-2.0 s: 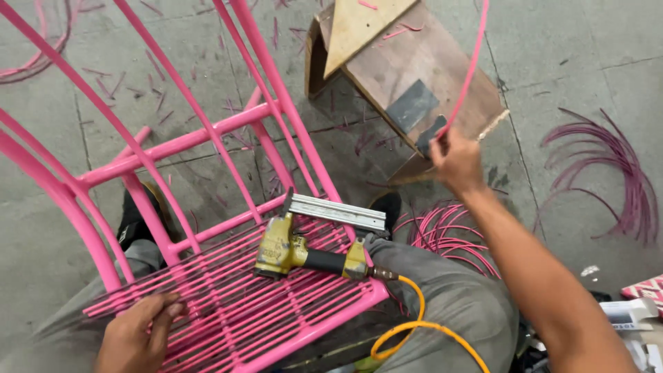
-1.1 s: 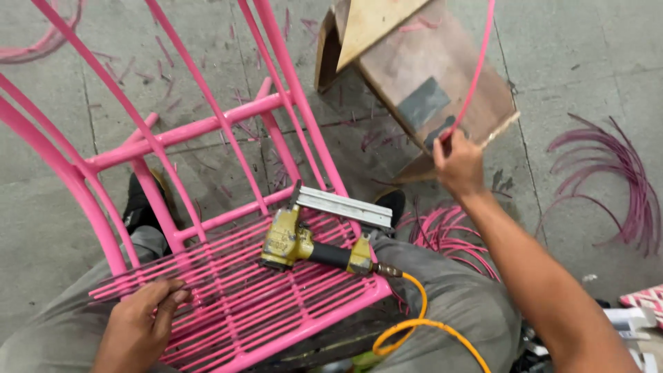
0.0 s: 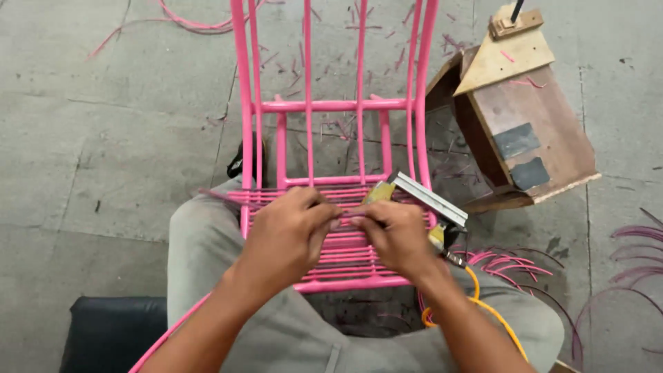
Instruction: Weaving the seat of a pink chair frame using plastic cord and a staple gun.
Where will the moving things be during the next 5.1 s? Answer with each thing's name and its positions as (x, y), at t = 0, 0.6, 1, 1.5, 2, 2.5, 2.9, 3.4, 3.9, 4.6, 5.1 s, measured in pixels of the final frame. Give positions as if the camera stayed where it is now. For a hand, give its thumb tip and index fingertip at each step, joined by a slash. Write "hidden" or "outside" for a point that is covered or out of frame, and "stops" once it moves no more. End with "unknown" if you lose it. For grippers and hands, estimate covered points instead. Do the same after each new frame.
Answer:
yellow pneumatic staple gun: (412, 209) (412, 209) (412, 209) (412, 209) (412, 209) (412, 209) (412, 209) (412, 209) (397, 199) (505, 185) (470, 208)
pink plastic cord strand: (192, 313) (177, 266) (205, 177) (191, 291) (186, 286) (178, 281) (173, 271) (175, 255) (206, 232) (317, 213) (319, 157)
left hand: (336, 223)/(339, 212) (315, 229)/(322, 221) (320, 231)/(321, 225) (323, 232)/(323, 230) (326, 231)/(324, 232) (323, 229)/(318, 238) (322, 232)/(317, 238) (322, 236)/(320, 234) (336, 177)/(335, 176) (391, 169)/(386, 169) (391, 169)/(388, 167)
right hand: (358, 216)/(355, 209) (362, 215)/(351, 216) (343, 223)/(335, 220) (371, 209)/(361, 210) (338, 226)/(336, 222) (363, 208)/(371, 217) (336, 227)/(341, 225) (349, 218)/(352, 221) (378, 223)/(396, 179) (482, 194)/(493, 185) (460, 217)/(471, 196)

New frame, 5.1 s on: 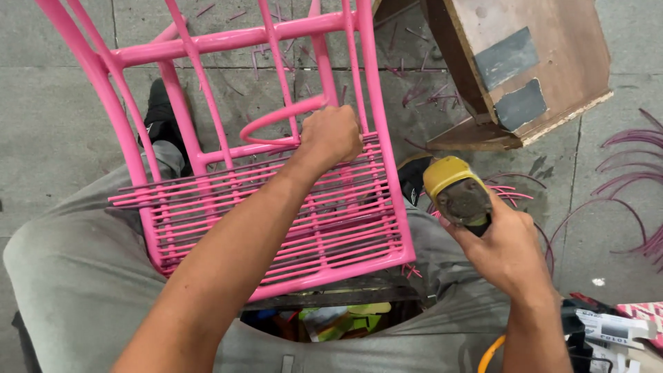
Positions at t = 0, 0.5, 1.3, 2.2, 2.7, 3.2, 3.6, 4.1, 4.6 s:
yellow pneumatic staple gun: (460, 197) (456, 191) (413, 153) (392, 143) (387, 144) (384, 149) (449, 187) (413, 196) (439, 188)
pink plastic cord strand: (247, 133) (238, 116) (262, 112) (268, 111) (269, 109) (265, 102) (262, 94) (203, 135) (223, 108)
left hand: (351, 138)/(348, 132) (347, 137)/(343, 129) (349, 135)/(350, 127) (350, 137)/(350, 126) (351, 137)/(351, 126) (354, 128)/(350, 118) (342, 133)/(341, 126) (296, 141)/(296, 133) (315, 138)/(313, 128)
right hand: (444, 222)/(461, 186) (443, 215)/(459, 181) (404, 154)/(412, 169) (390, 146)/(400, 172) (387, 147)/(396, 171) (384, 143)/(393, 169) (438, 179)/(442, 204) (413, 190)/(418, 210) (432, 180)/(435, 205)

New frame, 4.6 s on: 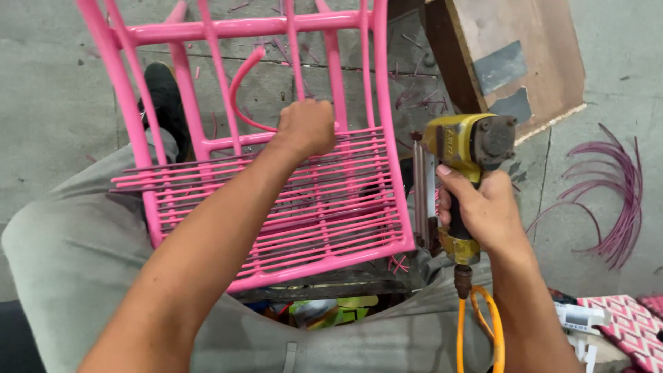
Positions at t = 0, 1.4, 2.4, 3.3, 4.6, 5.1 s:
yellow pneumatic staple gun: (458, 171) (409, 130) (405, 130) (474, 177) (337, 142) (332, 141)
pink plastic cord strand: (234, 95) (276, 96) (271, 97) (196, 137) (219, 138) (224, 139)
left hand: (322, 131)/(320, 122) (346, 126)/(346, 115) (342, 132)/(344, 119) (302, 138)/(300, 130) (287, 145)/(291, 130) (289, 140)/(293, 127)
right hand: (441, 169)/(443, 192) (394, 135)/(397, 151) (391, 135)/(400, 158) (457, 178)/(459, 190) (329, 149)/(334, 165) (321, 147)/(325, 160)

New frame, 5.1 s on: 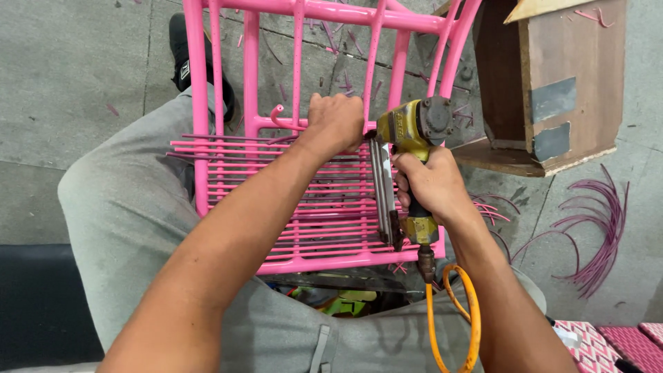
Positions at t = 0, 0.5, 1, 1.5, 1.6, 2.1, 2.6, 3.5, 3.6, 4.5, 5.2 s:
yellow pneumatic staple gun: (408, 153) (407, 152) (403, 149) (410, 165) (422, 173) (432, 185) (348, 164) (325, 147) stops
pink plastic cord strand: (278, 122) (280, 123) (282, 123) (280, 122) (281, 113) (225, 116) (226, 128) stops
left hand: (344, 137)/(349, 124) (345, 139)/(351, 124) (345, 137)/(351, 124) (348, 132)/(351, 120) (346, 131)/(349, 119) (286, 127)/(288, 118) (275, 130)/(281, 119) (278, 136)/(284, 121) (277, 136)/(284, 121) (280, 135)/(286, 121) (290, 129)/(289, 114)
right hand: (395, 157)/(396, 169) (394, 157)/(397, 174) (391, 154)/(397, 178) (393, 156)/(401, 160) (404, 170)/(417, 160) (417, 185)/(467, 149) (329, 166)/(368, 131) (314, 149)/(348, 117) (314, 149)/(349, 118) (313, 151)/(347, 123) (316, 151)/(361, 111)

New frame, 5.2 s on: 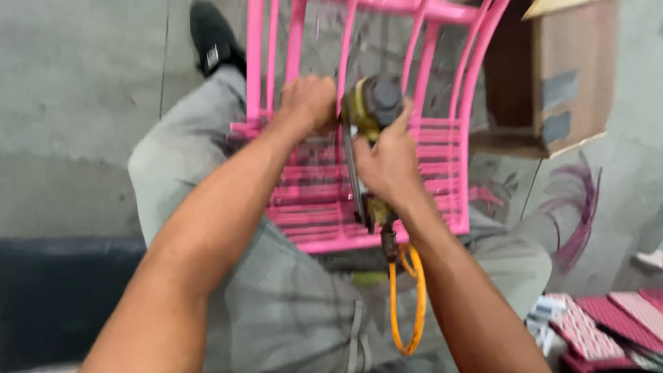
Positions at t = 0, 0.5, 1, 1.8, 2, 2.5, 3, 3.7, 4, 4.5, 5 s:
pink chair frame: (363, 109) (368, 112) (380, 114) (383, 112) (380, 108) (374, 104) stops
yellow pneumatic staple gun: (371, 133) (434, 182) (421, 176) (359, 145) (328, 130) (316, 123) (317, 124) (314, 122) (317, 120) (317, 116) (312, 122)
pink plastic cord strand: (267, 114) (222, 106) (180, 121) (178, 108) (186, 107) (195, 110) (198, 112) (199, 110) (200, 109) (198, 109) (205, 108)
left hand: (326, 119)/(324, 106) (291, 118)/(293, 101) (265, 107)/(255, 87) (251, 109)/(250, 93) (255, 105)/(254, 88) (259, 106)/(259, 88) (264, 106)/(261, 87) stops
right hand: (365, 139)/(409, 105) (419, 178)/(459, 156) (407, 177)/(440, 154) (347, 145)/(370, 117) (317, 132)/(344, 102) (304, 125)/(330, 95) (305, 128)/(333, 96) (301, 125)/(330, 93) (302, 125)/(341, 86) (304, 123)/(347, 87) (301, 124)/(329, 96)

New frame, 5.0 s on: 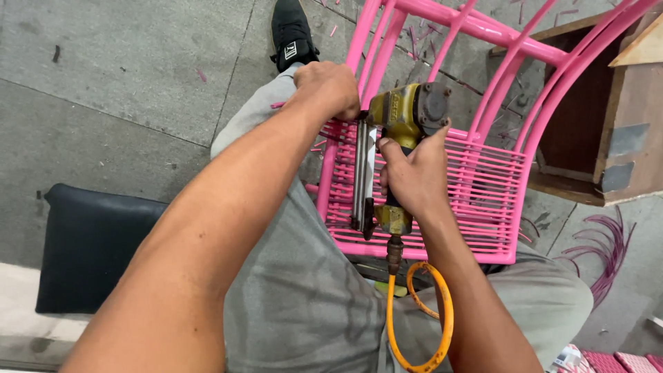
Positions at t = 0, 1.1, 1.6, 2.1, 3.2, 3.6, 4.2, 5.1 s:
pink chair frame: (448, 128) (448, 130) (448, 128) (443, 130) (443, 127) (424, 129) (394, 143) (387, 152)
yellow pneumatic staple gun: (396, 140) (394, 140) (394, 139) (391, 139) (470, 211) (451, 238) (475, 227) (475, 227)
pink plastic cord strand: (280, 105) (281, 105) (282, 105) (278, 107) (334, 114) (320, 115) (318, 128) (315, 145)
left hand: (340, 113)/(337, 94) (342, 115)/(338, 96) (342, 115)/(338, 95) (336, 114)/(335, 96) (329, 111)/(328, 93) (321, 117)/(302, 96) (306, 123)/(288, 101) (298, 136)/(280, 112)
right hand: (385, 140)/(417, 118) (384, 140)/(417, 119) (384, 141)/(428, 116) (380, 141)/(435, 113) (464, 233)/(490, 185) (411, 268)/(406, 226) (483, 249)/(477, 246) (410, 228)/(409, 225)

